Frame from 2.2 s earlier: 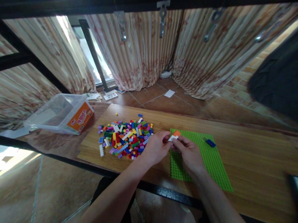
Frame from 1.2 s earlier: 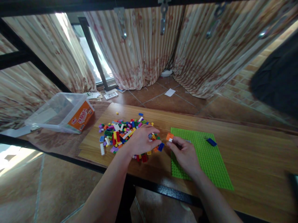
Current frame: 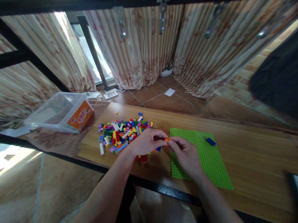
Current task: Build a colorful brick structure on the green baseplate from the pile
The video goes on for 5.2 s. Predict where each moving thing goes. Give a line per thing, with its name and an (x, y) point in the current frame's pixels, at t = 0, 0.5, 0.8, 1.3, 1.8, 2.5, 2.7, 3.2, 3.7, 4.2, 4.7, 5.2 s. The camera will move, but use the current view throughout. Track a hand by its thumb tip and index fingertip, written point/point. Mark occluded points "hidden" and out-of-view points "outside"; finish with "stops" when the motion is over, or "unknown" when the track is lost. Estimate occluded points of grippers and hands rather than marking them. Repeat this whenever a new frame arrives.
orange brick: (168, 140) (163, 139) (163, 140) (165, 141) (162, 142) (162, 143) (162, 143) (176, 137) (192, 142) (193, 143) (193, 143) (190, 146)
left hand: (168, 143)/(170, 144) (165, 142)/(166, 142) (165, 144)/(165, 144) (166, 140)/(168, 141) (140, 123)/(143, 122) (133, 140)/(142, 137) (134, 138)/(142, 136) (138, 131)/(143, 129) (136, 134)/(143, 130) (142, 132)/(147, 129) (179, 158)/(186, 154) (183, 159)/(189, 150)
right hand: (168, 141)/(166, 143) (168, 143)/(165, 143) (165, 145)/(164, 141) (166, 145)/(166, 138) (164, 146)/(164, 139) (165, 146)/(164, 139) (164, 146)/(164, 139) (179, 139)/(179, 133) (195, 143)/(190, 140) (194, 145)/(191, 139) (192, 146)/(189, 144) (189, 147)/(185, 146)

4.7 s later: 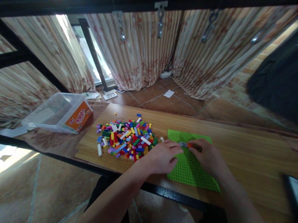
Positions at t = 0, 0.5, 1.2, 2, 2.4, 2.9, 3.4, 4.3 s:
dark blue brick: (205, 145) (205, 145) (205, 145) (205, 145) (205, 145) (208, 146) (212, 146) hidden
left hand: (177, 159)/(184, 156) (180, 161)/(186, 151) (180, 163)/(185, 150) (182, 160)/(185, 151) (187, 162)/(189, 148) (194, 166)/(190, 148) (197, 164)/(194, 147) (182, 142)/(184, 131)
right hand: (190, 147)/(187, 146) (186, 148)/(183, 148) (185, 148)/(182, 147) (186, 148)/(182, 147) (207, 141)/(204, 140) (200, 145)/(201, 143) (206, 145)/(205, 142) (197, 142)/(195, 141)

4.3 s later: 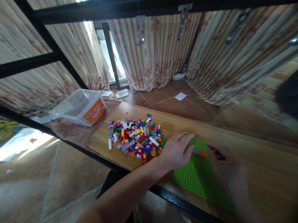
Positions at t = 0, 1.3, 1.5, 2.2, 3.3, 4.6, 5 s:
yellow brick: (154, 151) (154, 151) (154, 151) (154, 155) (201, 146) (209, 156) (208, 156)
left hand: (193, 147)/(196, 136) (163, 123)/(168, 122) (163, 123)/(168, 122) (163, 123)/(169, 123) (164, 125)/(169, 124) (188, 158)/(194, 147) (189, 160)/(194, 148)
right hand: (210, 149)/(207, 148) (158, 163)/(163, 154) (159, 160)/(161, 151) (157, 159)/(155, 159) (199, 150)/(199, 147) (212, 157)/(209, 156) (210, 156)/(207, 155)

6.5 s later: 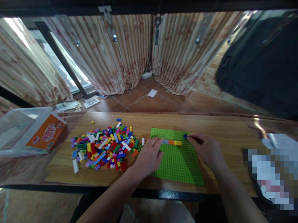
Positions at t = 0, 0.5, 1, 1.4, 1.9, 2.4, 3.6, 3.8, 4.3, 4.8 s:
dark blue brick: (186, 136) (186, 136) (186, 136) (186, 136) (186, 136) (186, 133) (182, 144) (182, 143) (177, 142) (177, 142)
green baseplate: (175, 155) (174, 155) (173, 154) (172, 153) (174, 152) (174, 151) (171, 149) stops
left hand: (160, 152)/(163, 140) (176, 160)/(176, 144) (177, 158)/(177, 145) (176, 158)/(177, 145) (178, 157)/(178, 143) (177, 156)/(177, 143) (169, 149)/(167, 135) (169, 149)/(167, 135) (169, 150)/(169, 136) (164, 145)/(163, 132)
right hand: (188, 139)/(185, 139) (182, 141)/(180, 144) (182, 141)/(180, 144) (182, 141)/(179, 145) (191, 135)/(190, 138) (187, 136)/(186, 133) (186, 142)/(182, 140) (183, 145)/(182, 141) (177, 144)/(180, 141) (176, 144)/(180, 142)

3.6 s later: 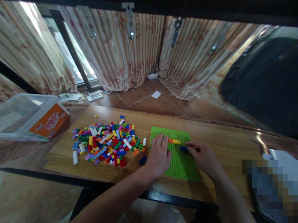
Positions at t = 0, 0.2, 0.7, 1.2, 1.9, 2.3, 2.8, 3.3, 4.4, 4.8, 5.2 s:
left hand: (169, 152)/(169, 138) (169, 152)/(169, 138) (170, 153)/(171, 140) (165, 148)/(166, 134) (162, 145)/(167, 139) (174, 158)/(180, 150) (175, 159)/(180, 151) (176, 158)/(181, 151) (178, 159)/(182, 152) (175, 160)/(182, 152) (169, 144)/(175, 140)
right hand: (187, 147)/(184, 145) (184, 150)/(183, 146) (178, 149)/(181, 146) (177, 148)/(181, 147) (181, 144)/(182, 147) (182, 146)/(181, 150) (182, 146)/(180, 150) (182, 146)/(180, 149) (182, 146)/(180, 150) (181, 146)/(180, 149) (190, 143)/(187, 145)

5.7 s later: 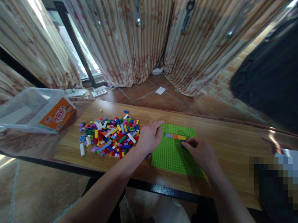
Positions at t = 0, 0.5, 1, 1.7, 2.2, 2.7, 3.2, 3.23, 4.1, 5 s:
left hand: (161, 128)/(166, 124) (161, 128)/(166, 124) (161, 129)/(167, 125) (162, 130)/(168, 128) (168, 139)/(174, 136) (169, 144)/(176, 142) stops
right hand: (182, 142)/(185, 145) (184, 143)/(185, 137) (183, 143)/(186, 139) (182, 142)/(185, 137) (188, 143)/(185, 138) (185, 147)/(184, 139) stops

